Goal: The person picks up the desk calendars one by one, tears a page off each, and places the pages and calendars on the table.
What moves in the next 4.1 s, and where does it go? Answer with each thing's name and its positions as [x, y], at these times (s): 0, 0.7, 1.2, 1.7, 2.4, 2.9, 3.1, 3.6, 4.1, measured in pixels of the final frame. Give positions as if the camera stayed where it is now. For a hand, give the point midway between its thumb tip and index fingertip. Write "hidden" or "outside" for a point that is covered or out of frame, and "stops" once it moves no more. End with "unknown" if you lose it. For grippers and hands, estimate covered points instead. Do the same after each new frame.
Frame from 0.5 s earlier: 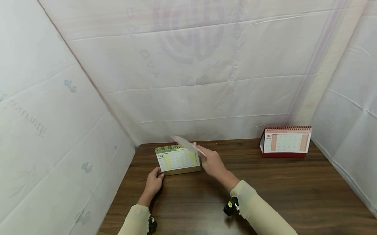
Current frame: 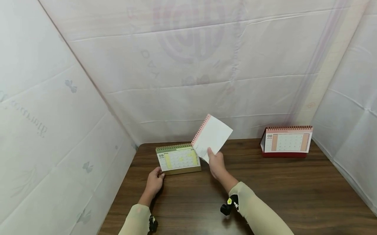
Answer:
pink and white calendar page: [211, 137] [215, 139] [219, 140] [219, 139] [218, 134] [215, 133] [216, 132] [215, 130] [211, 129]
right hand: [202, 148] [206, 146] [208, 147] [211, 146] [210, 145] [209, 142] [203, 144] [199, 141] [198, 143]

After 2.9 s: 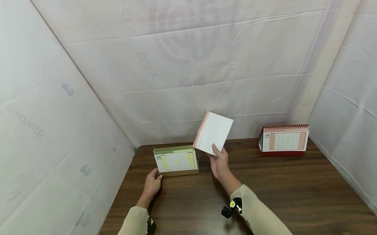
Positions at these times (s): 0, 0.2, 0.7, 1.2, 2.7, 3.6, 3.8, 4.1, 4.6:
pink and white calendar page: [213, 133] [213, 133] [212, 131] [209, 129] [236, 136] [227, 162] [227, 163] [231, 169] [228, 171]
right hand: [207, 143] [201, 145] [196, 142] [196, 144] [228, 153] [242, 160] [241, 160] [244, 159] [239, 165]

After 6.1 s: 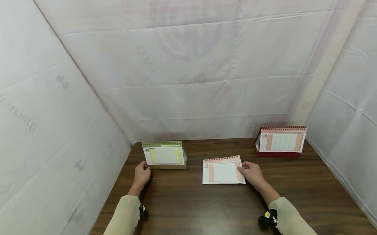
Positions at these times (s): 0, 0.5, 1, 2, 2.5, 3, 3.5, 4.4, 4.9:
green desk calendar: [164, 155] [155, 153] [147, 149] stops
pink and white calendar page: [223, 170] [224, 171] [223, 171] [224, 170] [221, 171] [218, 175] [214, 177] [197, 167] [192, 159]
left hand: [143, 166] [133, 164] [126, 161] [141, 167] [182, 177] [191, 181] [189, 183] [173, 172] [168, 163]
right hand: [234, 169] [234, 169] [234, 169] [234, 168] [231, 169] [227, 172] [225, 175] [209, 170] [203, 164]

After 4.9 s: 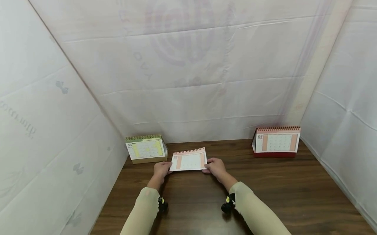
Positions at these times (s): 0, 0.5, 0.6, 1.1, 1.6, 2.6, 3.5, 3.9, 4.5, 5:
left hand: [166, 164] [165, 163] [165, 163] [163, 162] [164, 163] [161, 168] [174, 175] stops
right hand: [201, 164] [197, 161] [197, 160] [196, 159] [197, 158] [209, 162] [277, 160] [294, 153] [295, 150] [292, 152]

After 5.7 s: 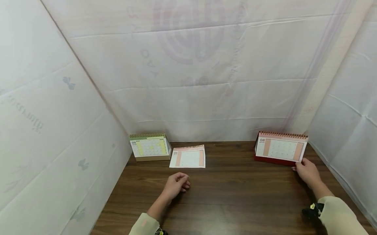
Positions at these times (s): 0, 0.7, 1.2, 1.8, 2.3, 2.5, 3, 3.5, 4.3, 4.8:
red desk calendar: [281, 148] [275, 160] [275, 160] [272, 164] [268, 167] stops
left hand: [183, 178] [199, 179] [222, 172] [245, 176] [242, 179] [244, 180] stops
right hand: [294, 163] [289, 172] [289, 172] [287, 176] [283, 178] [284, 178] [284, 178] [285, 174] stops

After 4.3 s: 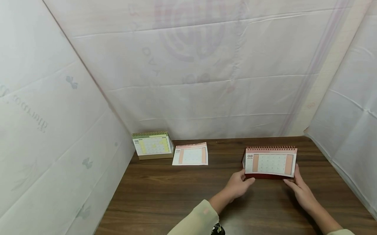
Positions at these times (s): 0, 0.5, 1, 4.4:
left hand: [246, 175] [247, 177] [248, 179] [252, 169]

